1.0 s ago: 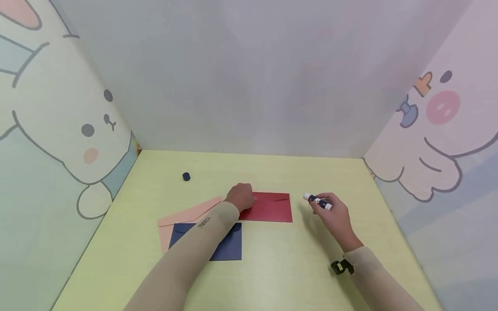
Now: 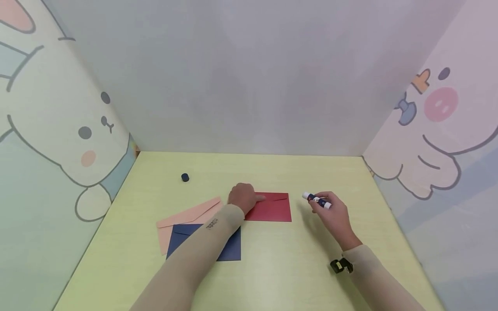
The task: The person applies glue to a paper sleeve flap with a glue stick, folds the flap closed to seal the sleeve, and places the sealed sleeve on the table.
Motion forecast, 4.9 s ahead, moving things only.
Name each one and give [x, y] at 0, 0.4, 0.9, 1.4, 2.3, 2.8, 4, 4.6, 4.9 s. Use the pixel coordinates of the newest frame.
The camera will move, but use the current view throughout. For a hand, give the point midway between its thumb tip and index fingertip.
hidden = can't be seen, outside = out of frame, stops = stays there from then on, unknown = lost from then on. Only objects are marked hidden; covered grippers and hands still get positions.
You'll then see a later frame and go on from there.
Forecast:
left hand: [258, 203] [250, 200] [249, 201] [261, 205] [248, 203] stops

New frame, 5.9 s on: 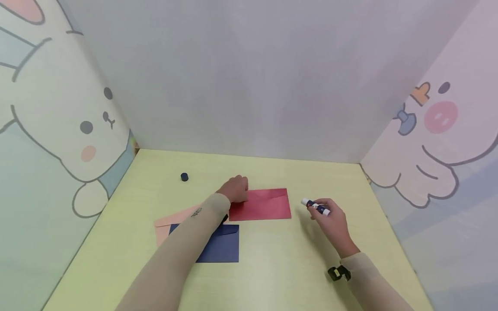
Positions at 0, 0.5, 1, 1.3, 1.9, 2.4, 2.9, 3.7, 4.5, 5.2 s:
red paper envelope: [259, 205] [239, 187] [233, 193] stops
glue stick: [315, 206] [314, 206] [313, 205] [309, 205] [269, 191] [263, 191] [263, 194] [261, 193] stops
left hand: [244, 196] [225, 180] [216, 188] [221, 187] [247, 209] [264, 210] stops
right hand: [314, 208] [311, 207] [310, 206] [307, 205] [266, 191] [262, 192] [262, 193] [260, 193] stops

